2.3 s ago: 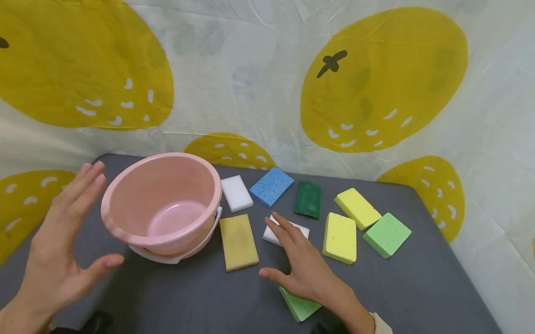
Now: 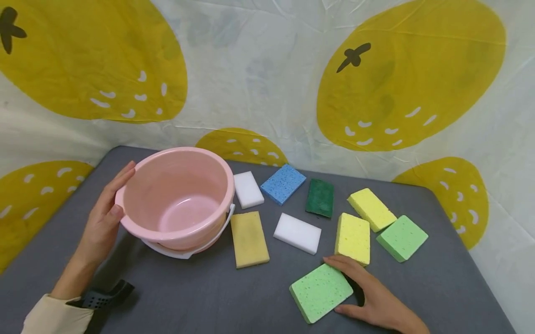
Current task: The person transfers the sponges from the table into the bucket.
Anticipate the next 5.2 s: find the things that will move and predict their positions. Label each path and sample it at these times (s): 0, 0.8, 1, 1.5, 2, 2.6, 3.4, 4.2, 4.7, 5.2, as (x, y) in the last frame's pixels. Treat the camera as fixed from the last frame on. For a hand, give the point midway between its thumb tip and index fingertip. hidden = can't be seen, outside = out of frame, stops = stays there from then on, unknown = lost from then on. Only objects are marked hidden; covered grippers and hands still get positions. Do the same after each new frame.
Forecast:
light green speckled sponge: (321, 293) (317, 291) (318, 283) (307, 251) (280, 219) (232, 192) (176, 184) (179, 184) (181, 189) (177, 194)
right hand: (338, 287) (337, 288) (337, 281) (327, 253) (304, 223) (256, 197) (196, 181) (193, 181) (196, 189) (191, 191)

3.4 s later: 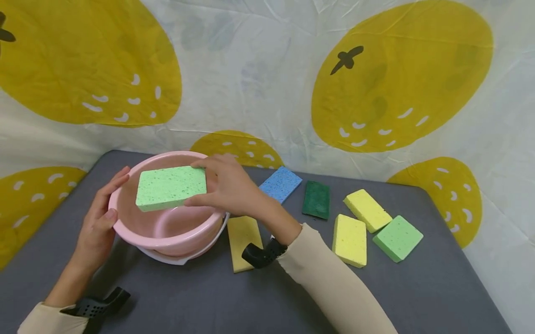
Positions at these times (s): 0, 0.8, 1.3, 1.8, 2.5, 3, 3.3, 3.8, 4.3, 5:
light green speckled sponge: (171, 188) (175, 189) (177, 195) (173, 199) (177, 210) (174, 207) (184, 213) (177, 215) (181, 211) (181, 211)
right hand: (192, 185) (189, 185) (191, 193) (187, 195) (199, 203) (198, 201) (198, 196) (192, 208) (185, 196) (217, 168)

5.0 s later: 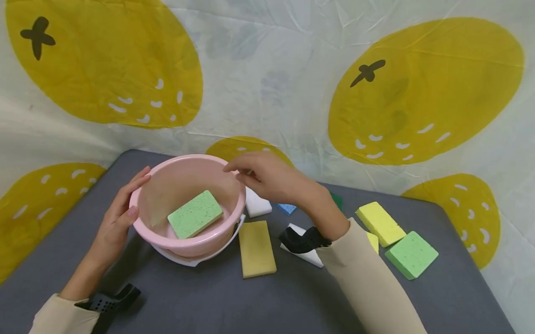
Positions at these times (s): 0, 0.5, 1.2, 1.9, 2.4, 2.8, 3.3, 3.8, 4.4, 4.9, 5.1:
bright yellow sponge: (380, 224) (380, 224) (380, 224) (380, 224) (380, 224) (380, 224) (380, 224) (385, 222) (386, 212) (380, 202) (375, 198)
right hand: (235, 175) (290, 190) (308, 189) (352, 195) (386, 206) (388, 213) (392, 220) (394, 224) (394, 215) (390, 207) (384, 204)

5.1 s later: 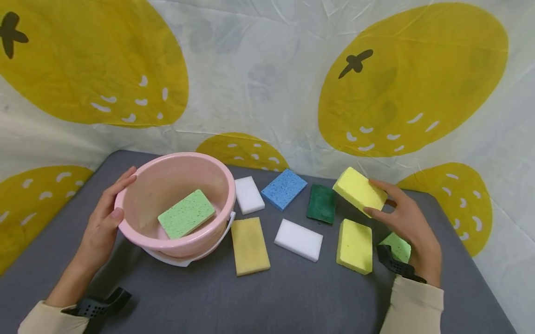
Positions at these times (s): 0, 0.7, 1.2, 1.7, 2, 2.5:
bright yellow sponge: (360, 192) (323, 187) (298, 179) (259, 165) (231, 172) (193, 187)
right hand: (375, 197) (340, 192) (316, 187) (280, 174) (250, 174) (208, 184)

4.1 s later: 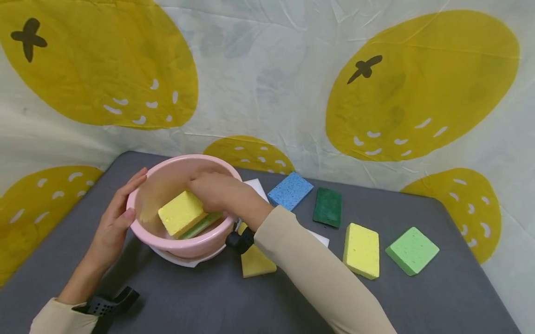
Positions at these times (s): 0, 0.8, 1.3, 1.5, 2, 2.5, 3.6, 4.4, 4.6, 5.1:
right hand: (201, 200) (199, 195) (229, 180) (249, 183) (296, 192) (328, 210) (367, 242) (368, 256) stops

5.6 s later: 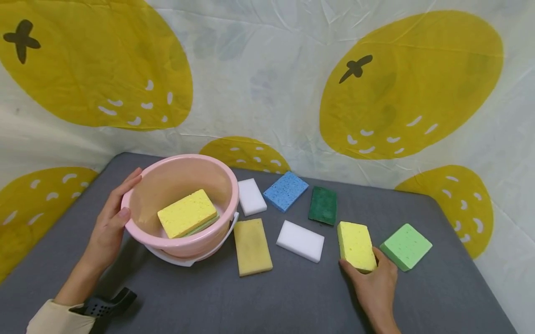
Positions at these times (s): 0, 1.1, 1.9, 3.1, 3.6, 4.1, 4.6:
bright yellow sponge: (356, 247) (349, 226) (323, 205) (253, 181) (216, 180) (186, 191) (178, 193)
right hand: (364, 256) (366, 239) (344, 219) (283, 196) (247, 190) (216, 193) (202, 191)

